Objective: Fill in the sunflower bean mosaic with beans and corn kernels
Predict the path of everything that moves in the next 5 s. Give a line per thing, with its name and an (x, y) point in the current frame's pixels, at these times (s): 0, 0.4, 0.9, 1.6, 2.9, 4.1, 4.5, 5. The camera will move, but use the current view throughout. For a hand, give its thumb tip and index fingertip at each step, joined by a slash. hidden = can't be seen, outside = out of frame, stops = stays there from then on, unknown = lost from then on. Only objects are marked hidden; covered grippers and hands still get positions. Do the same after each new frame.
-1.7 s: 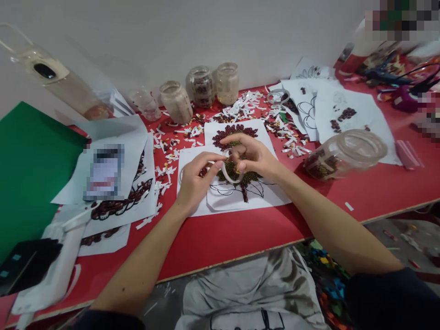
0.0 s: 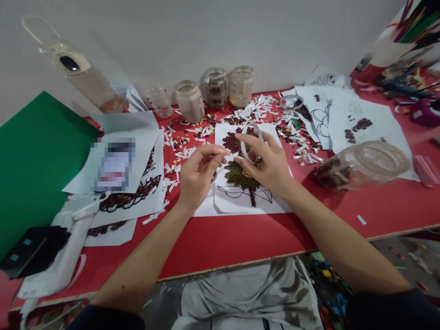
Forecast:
white double-sided tape roll: (252, 142) (254, 134) (254, 146) hidden (244, 155) (271, 140) (286, 131) (286, 139)
left hand: (223, 155)/(225, 155) (210, 146)/(211, 146) (209, 144)/(204, 142) (231, 166)/(237, 159) (229, 163)/(232, 163) (216, 151)/(225, 155) (208, 144)/(228, 145) (200, 141)/(225, 139)
right hand: (236, 158)/(232, 140) (243, 152)/(232, 147) (245, 151)/(239, 151) (238, 164)/(237, 166) (238, 162)/(235, 165) (269, 137)/(273, 104) (282, 132)/(279, 126) (240, 148)/(234, 157)

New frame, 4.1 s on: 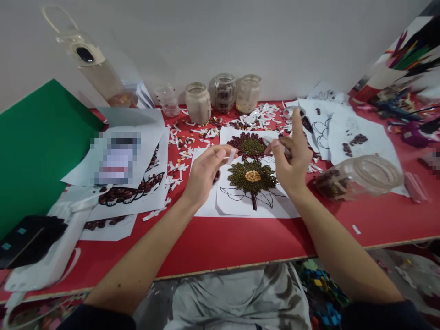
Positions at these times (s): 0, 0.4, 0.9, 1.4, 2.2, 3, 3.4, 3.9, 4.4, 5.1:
white double-sided tape roll: (276, 147) (288, 140) (288, 147) stops
strip of white tape: (230, 156) (235, 159) (232, 151) (233, 162) (237, 183) (239, 184) (238, 186) (233, 189) (236, 191) (237, 192)
left hand: (225, 152)/(232, 157) (218, 145)/(236, 148) (211, 141)/(233, 142) (215, 168)/(222, 162) (207, 189)/(220, 182) (223, 209)/(223, 213) (224, 216)/(216, 221) (218, 195)/(215, 198) (228, 197)/(228, 197) (229, 194)/(230, 197)
right hand: (275, 143)/(282, 113) (285, 140)/(282, 134) (247, 152)/(240, 160) (247, 164)/(246, 162) (255, 190)/(247, 187) (255, 189)/(245, 182) (253, 190)/(245, 184) (253, 190)/(243, 184) (250, 195)/(241, 192) (253, 197)/(244, 195)

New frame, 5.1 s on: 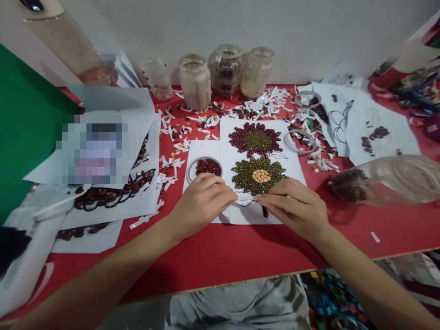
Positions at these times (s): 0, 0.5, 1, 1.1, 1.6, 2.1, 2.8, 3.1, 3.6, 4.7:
left hand: (234, 199)/(236, 201) (230, 196)/(235, 196) (225, 199)/(232, 197) (224, 199)/(231, 197) (222, 199)/(229, 198) (223, 198)/(227, 199) (222, 207)/(227, 204) stops

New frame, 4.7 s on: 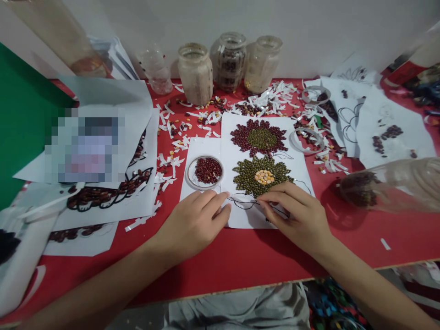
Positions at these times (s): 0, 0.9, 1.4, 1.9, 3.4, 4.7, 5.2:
right hand: (263, 201)/(258, 202) (258, 211)/(255, 209) (260, 210)/(256, 210) (261, 209)/(255, 209) (260, 209)/(257, 210) (262, 209)/(258, 211) (267, 207)/(261, 209)

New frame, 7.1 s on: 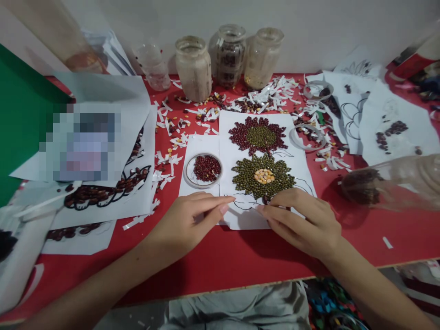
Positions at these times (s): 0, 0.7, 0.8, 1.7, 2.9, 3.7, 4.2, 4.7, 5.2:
strip of white tape: (244, 203) (239, 207) (238, 207) (231, 199) (234, 199) stops
left hand: (224, 205)/(235, 202) (228, 213)/(235, 214) (229, 215)/(233, 217) (222, 210)/(232, 205) (218, 209)/(229, 201) (230, 219)/(233, 205) (232, 224)/(227, 209) (235, 231)/(226, 209) (235, 232)/(224, 211)
right hand: (268, 211)/(261, 211) (260, 225)/(255, 228) (258, 227)/(254, 230) (254, 221)/(246, 222) (261, 218)/(253, 219) (259, 209)/(259, 218) (261, 219)/(257, 224) (261, 222)/(254, 223) (260, 223)/(253, 222)

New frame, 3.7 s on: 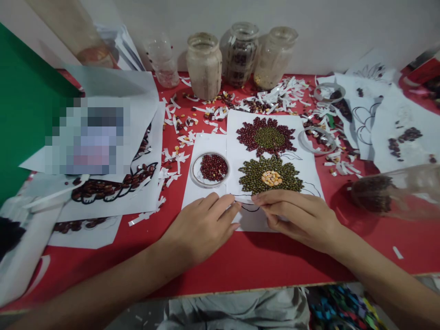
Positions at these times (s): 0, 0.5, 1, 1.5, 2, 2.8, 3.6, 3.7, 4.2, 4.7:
left hand: (237, 219)/(238, 206) (237, 225)/(232, 210) (240, 232)/(231, 210) (240, 233)/(229, 211) (242, 232)/(231, 207) (235, 216)/(235, 202) (235, 218)/(233, 205) (233, 218)/(231, 209) (236, 230)/(224, 232) (234, 220)/(231, 212)
right hand: (267, 212)/(267, 220) (269, 221)/(264, 226) (268, 225)/(260, 225) (267, 225)/(259, 224) (267, 224)/(259, 224) (268, 224)/(259, 223) (268, 219)/(261, 220) (268, 217)/(264, 220) (266, 218)/(262, 220) (264, 218)/(263, 225)

